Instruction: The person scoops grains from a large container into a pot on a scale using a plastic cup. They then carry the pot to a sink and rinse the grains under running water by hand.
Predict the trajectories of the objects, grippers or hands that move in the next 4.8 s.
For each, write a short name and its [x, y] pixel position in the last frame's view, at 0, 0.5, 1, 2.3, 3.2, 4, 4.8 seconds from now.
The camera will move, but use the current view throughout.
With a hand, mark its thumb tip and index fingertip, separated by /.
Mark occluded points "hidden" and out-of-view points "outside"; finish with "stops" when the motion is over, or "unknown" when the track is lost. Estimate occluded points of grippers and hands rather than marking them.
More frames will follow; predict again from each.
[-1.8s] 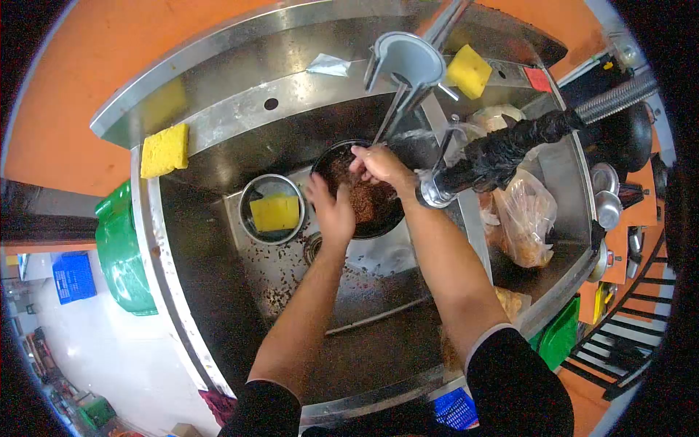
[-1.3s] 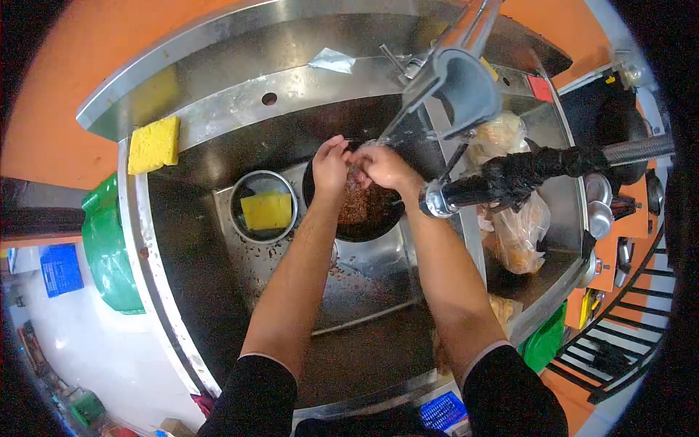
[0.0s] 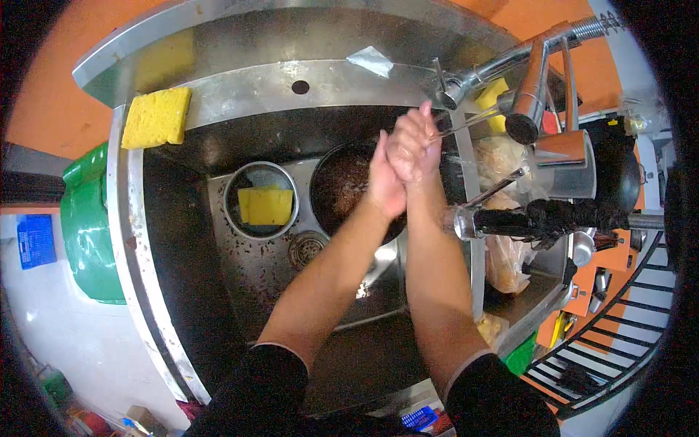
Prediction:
left hand: [382, 134]/[415, 134] [425, 262]/[422, 246] [421, 148]/[450, 151] [393, 175]/[392, 166] [218, 335]/[222, 319] [217, 335]/[204, 313] [217, 336]/[203, 313]
right hand: [429, 105]/[429, 134] [441, 88]/[448, 123] [462, 105]/[464, 127] [389, 162]/[388, 156] [331, 213]/[351, 186] [327, 218]/[334, 194] [336, 213]/[340, 200]

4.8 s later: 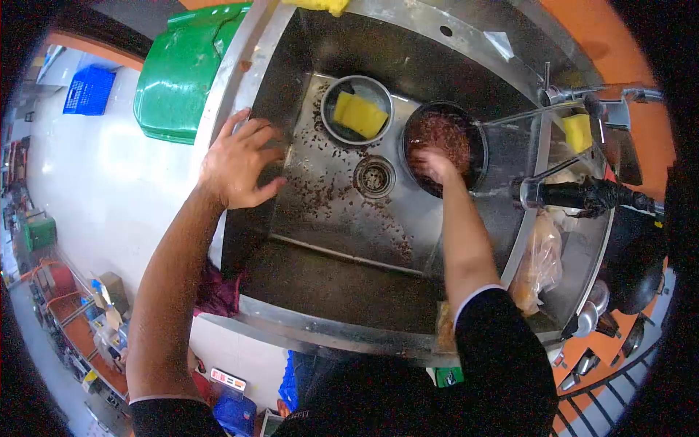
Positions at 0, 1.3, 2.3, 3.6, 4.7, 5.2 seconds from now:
right hand: [415, 154]/[420, 148] [429, 152]/[441, 128] [430, 167]/[435, 145] [423, 138]/[435, 121] [429, 164]/[432, 158] [420, 173]/[423, 170]

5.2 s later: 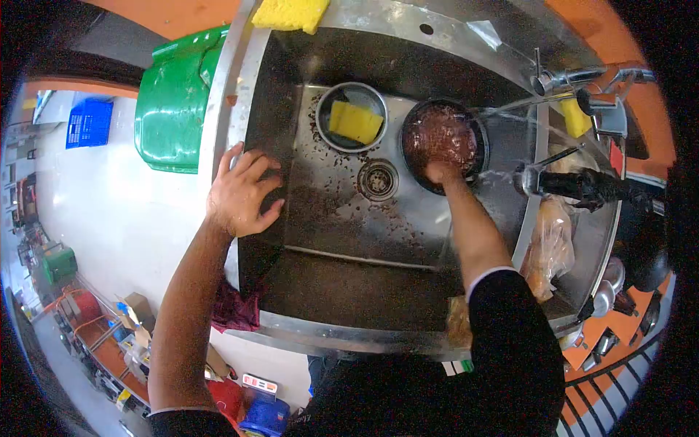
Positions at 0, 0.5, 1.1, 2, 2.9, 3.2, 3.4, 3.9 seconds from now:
left hand: [278, 201]/[275, 185] [278, 201]/[275, 185] [277, 201]/[274, 185] [278, 202]/[275, 186] [277, 204]/[275, 187] [277, 204]/[274, 184] [274, 204]/[276, 183] [413, 162]/[390, 146]
right hand: [423, 170]/[426, 166] [423, 154]/[431, 143] [435, 119]/[425, 124] [479, 102]/[462, 111] [468, 159]/[478, 155] [405, 183]/[422, 171] [368, 301]/[393, 274] [496, 323]/[525, 307]

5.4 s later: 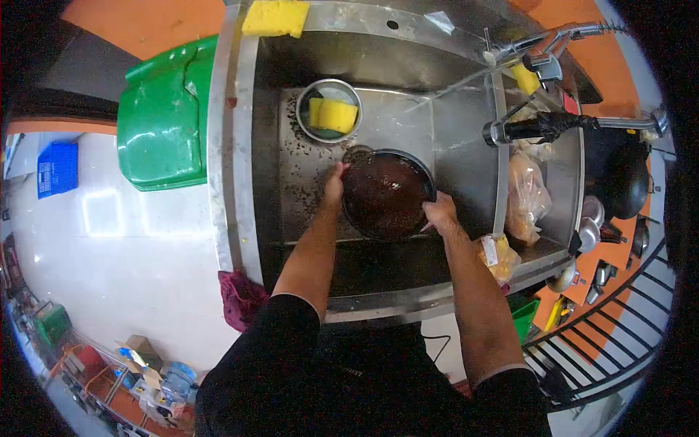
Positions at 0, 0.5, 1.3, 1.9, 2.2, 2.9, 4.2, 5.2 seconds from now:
left hand: [338, 161]/[350, 163] [332, 167]/[344, 170] [330, 169]/[346, 173] [328, 170]/[340, 178] [330, 171]/[343, 178] [337, 174]/[345, 179] [344, 173]/[350, 176] [350, 173]/[351, 186]

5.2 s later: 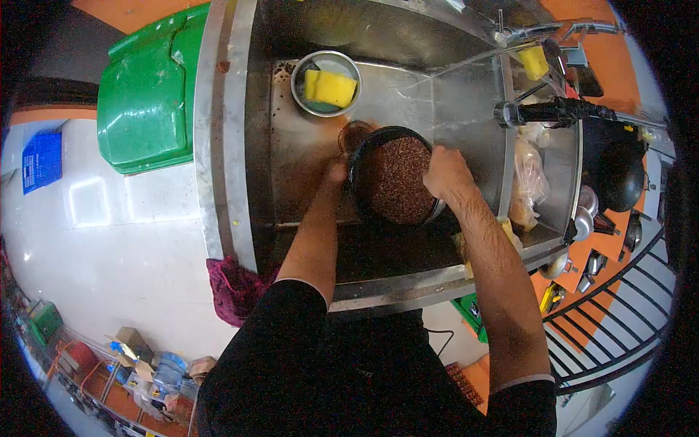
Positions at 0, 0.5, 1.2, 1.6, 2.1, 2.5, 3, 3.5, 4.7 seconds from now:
black pot of red grains: [396, 176] [398, 173] [403, 171] [403, 171] [409, 155] [414, 113] [419, 109] [403, 111] [413, 98]
left hand: [346, 150]/[347, 164] [349, 146]/[355, 157] [346, 145]/[356, 156] [348, 147]/[357, 157] [320, 99]/[333, 102] [254, 138]/[242, 108] [266, 167]/[241, 115] [264, 161]/[229, 114] [255, 162]/[235, 113]
right hand: [430, 175]/[438, 165] [435, 169]/[442, 162] [440, 159]/[442, 152] [441, 159]/[443, 153] [447, 170]/[443, 177] [426, 151]/[425, 152] [413, 114]/[438, 104] [384, 109]/[392, 84] [403, 102]/[407, 72]

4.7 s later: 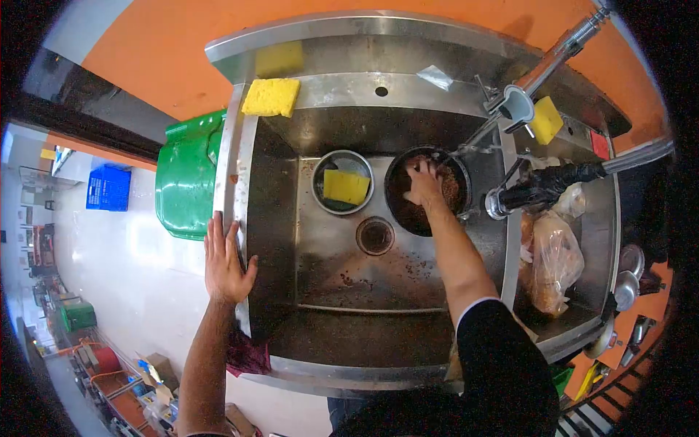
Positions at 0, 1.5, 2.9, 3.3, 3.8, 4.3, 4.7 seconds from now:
right hand: [412, 196]/[416, 164] [416, 200]/[437, 171] [407, 195]/[417, 191] [410, 186]/[415, 186] [406, 185]/[409, 165] [413, 207]/[420, 194] [415, 197]/[419, 178]

